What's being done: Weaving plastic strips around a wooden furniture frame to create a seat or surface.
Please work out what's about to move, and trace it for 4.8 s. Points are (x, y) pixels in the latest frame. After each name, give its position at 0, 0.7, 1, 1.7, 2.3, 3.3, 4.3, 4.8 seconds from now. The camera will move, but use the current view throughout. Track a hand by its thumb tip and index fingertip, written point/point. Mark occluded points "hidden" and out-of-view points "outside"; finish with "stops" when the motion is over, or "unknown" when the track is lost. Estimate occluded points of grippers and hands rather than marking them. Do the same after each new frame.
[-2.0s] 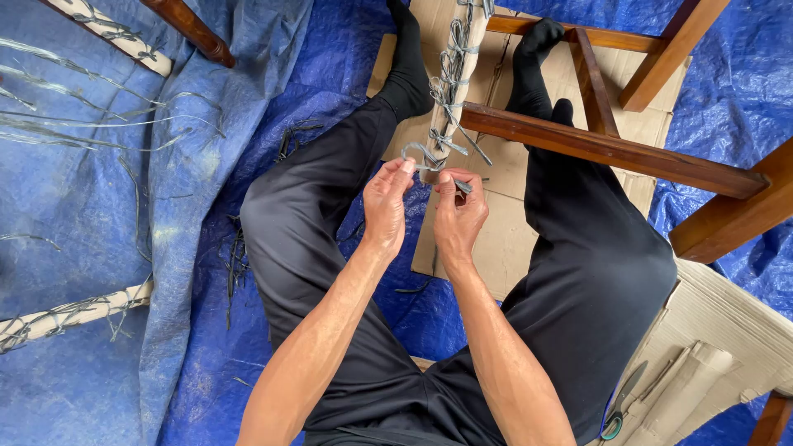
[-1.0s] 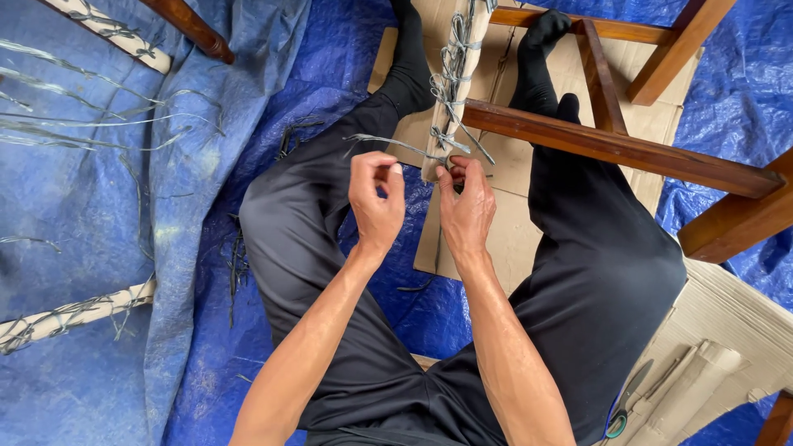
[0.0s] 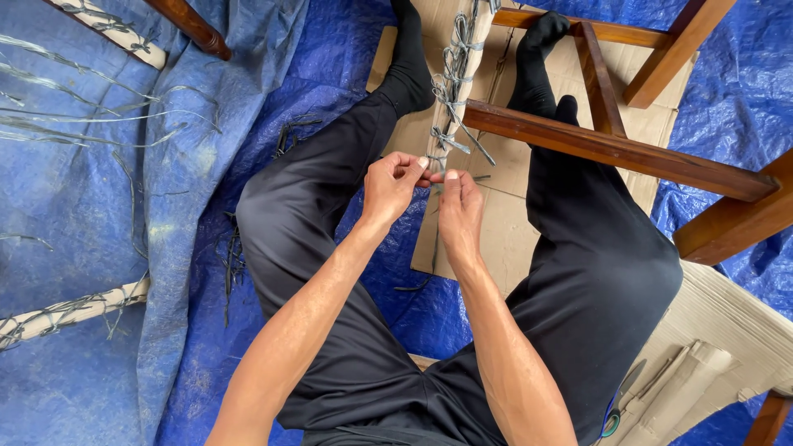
grey plastic strip: (436, 171) (433, 174) (439, 169) (435, 162) (437, 162) (439, 161) (423, 158) (423, 158)
grey plastic strip: (436, 242) (436, 242) (436, 242) (436, 242) (436, 242) (436, 242) (427, 222) (405, 232)
left hand: (424, 160)/(423, 165) (430, 164)/(425, 158) (431, 164)/(425, 156) (431, 163)/(432, 161) (422, 159)/(430, 153) (404, 147)/(400, 152) (401, 222)/(398, 216) (404, 224)/(398, 218)
right hand: (452, 172)/(434, 180) (446, 171)/(436, 183) (447, 168)/(445, 167) (440, 158)/(447, 158) (432, 168)/(437, 157) (459, 162)/(448, 164) (410, 251)/(420, 239) (399, 236)/(408, 229)

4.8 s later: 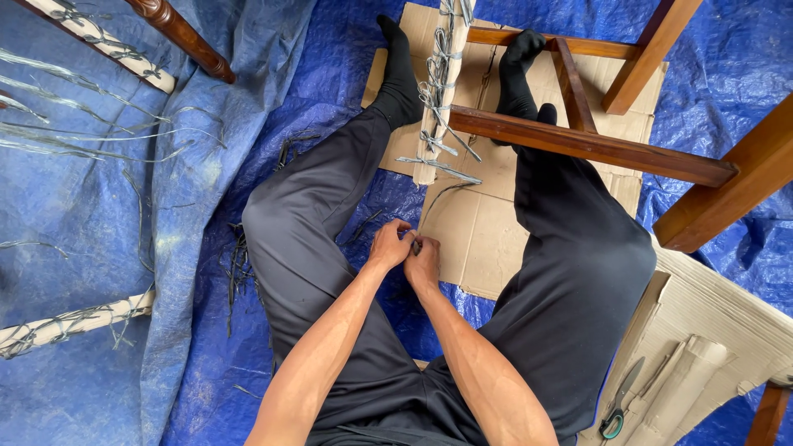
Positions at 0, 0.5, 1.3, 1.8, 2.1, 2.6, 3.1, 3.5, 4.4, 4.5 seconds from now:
grey plastic strip: (418, 235) (410, 242) (410, 245) (411, 256) (408, 274) (424, 263) (426, 252) (410, 258) (419, 253) (411, 252)
left hand: (414, 232)/(408, 226) (410, 232)/(407, 227) (407, 235)/(406, 233) (408, 240)/(409, 236) (411, 243)/(413, 238) (421, 242)/(414, 226) (418, 240)/(419, 230) (414, 251)/(412, 241) (429, 257)/(422, 247) (426, 261)/(408, 245)
right hand: (409, 244)/(418, 238) (395, 248)/(403, 239) (404, 249)/(412, 245) (406, 255)/(405, 257) (406, 273)/(404, 272) (420, 263)/(416, 265) (421, 266)/(427, 259) (512, 325)/(499, 313) (620, 353)/(630, 353) (634, 356)/(634, 356)

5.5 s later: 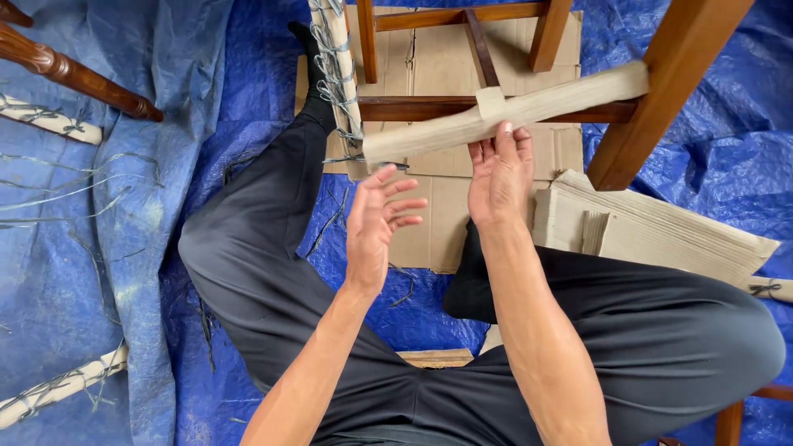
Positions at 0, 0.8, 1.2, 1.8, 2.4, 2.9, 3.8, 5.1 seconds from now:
grey plastic strip: (401, 273) (401, 273) (401, 273) (401, 273) (401, 273) (401, 273) (411, 256) (456, 140)
long folded cardboard strip: (506, 114) (497, 114) (493, 110) (492, 114) (490, 110) (514, 118) (514, 118) (497, 103)
left hand: (374, 198)/(394, 169) (365, 133)/(360, 134) (379, 117)/(359, 98) (416, 151)/(421, 106) (424, 140)/(433, 98) (337, 211)/(338, 206) (411, 258)/(414, 247) (459, 123)/(455, 98)
right hand: (509, 124)/(509, 125) (503, 127)/(505, 131) (501, 124)/(503, 129) (494, 124)/(494, 135) (494, 143)/(491, 150) (443, 240)/(440, 239) (412, 256)/(411, 258) (473, 119)/(467, 120)

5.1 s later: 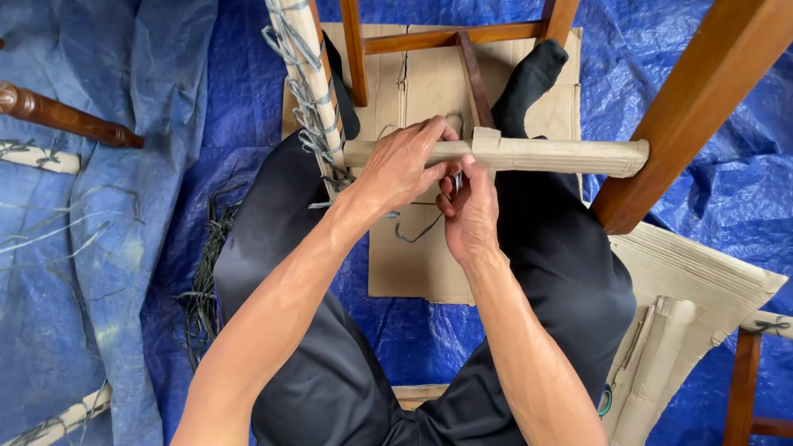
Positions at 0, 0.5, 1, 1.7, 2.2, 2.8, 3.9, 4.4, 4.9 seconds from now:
grey plastic strip: (449, 198) (447, 189) (453, 178) (459, 144) (460, 144) (459, 147) (454, 145) (453, 133) (449, 125)
left hand: (453, 167)/(447, 139) (467, 131)/(452, 141) (466, 137)/(459, 133) (460, 145)/(461, 140) (462, 130)/(445, 128) (459, 121)/(441, 121) (454, 145)/(448, 144) (452, 138)/(449, 115) (452, 107)/(439, 87)
right hand: (468, 160)/(462, 159) (470, 155)/(463, 165) (456, 188)/(442, 193) (476, 70)/(480, 96) (552, 141)/(520, 170) (454, 172)/(439, 177) (484, 107)/(473, 121) (458, 134)/(457, 128) (448, 144)/(449, 134)

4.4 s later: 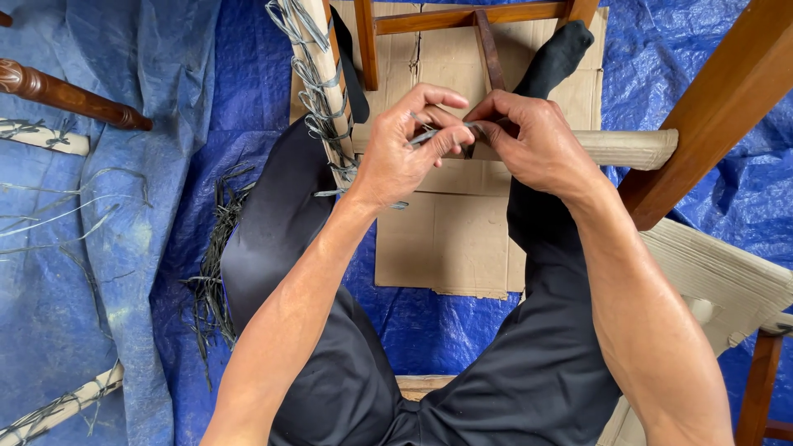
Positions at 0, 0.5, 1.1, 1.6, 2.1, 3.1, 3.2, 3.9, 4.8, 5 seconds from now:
left hand: (466, 135)/(464, 110) (467, 102)/(454, 80) (425, 97)/(431, 80) (469, 141)/(468, 103) (461, 134)/(468, 105) (446, 181)/(439, 180) (448, 183)/(439, 181) (448, 185)/(438, 180) (448, 78)/(461, 85) (461, 141)/(471, 109)
right hand: (473, 130)/(472, 123) (462, 141)/(463, 129) (477, 115)/(471, 125) (473, 135)/(477, 135) (476, 133)/(479, 124) (485, 121)/(492, 115) (478, 128)/(486, 122) (480, 117)/(483, 120) (476, 133)/(477, 136) (476, 136)/(475, 135)

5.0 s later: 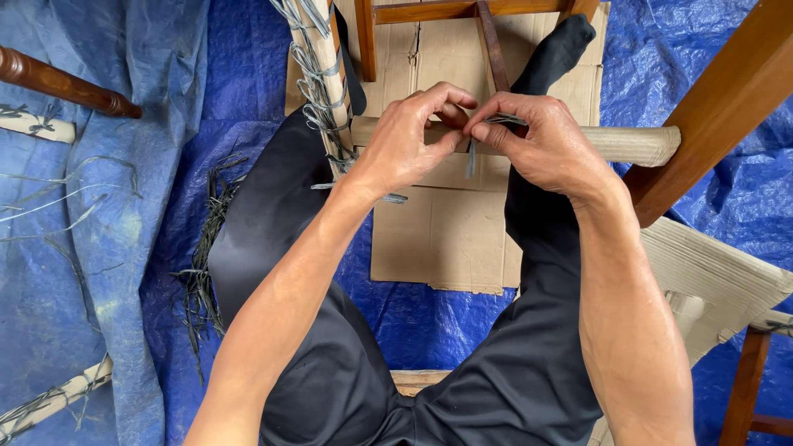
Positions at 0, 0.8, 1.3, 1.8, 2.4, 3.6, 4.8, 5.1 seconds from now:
left hand: (458, 134)/(469, 102) (459, 129)/(462, 107) (466, 133)/(464, 126) (461, 134)/(449, 130) (457, 123)/(446, 116) (450, 114)/(449, 104) (198, 313)/(191, 309) (216, 293)/(207, 294)
right hand: (474, 130)/(472, 128) (475, 127)/(481, 114) (479, 127)/(489, 119) (485, 141)/(497, 133) (486, 153)/(495, 143) (486, 125)/(502, 109) (322, 243)/(330, 244) (308, 245)/(314, 246)

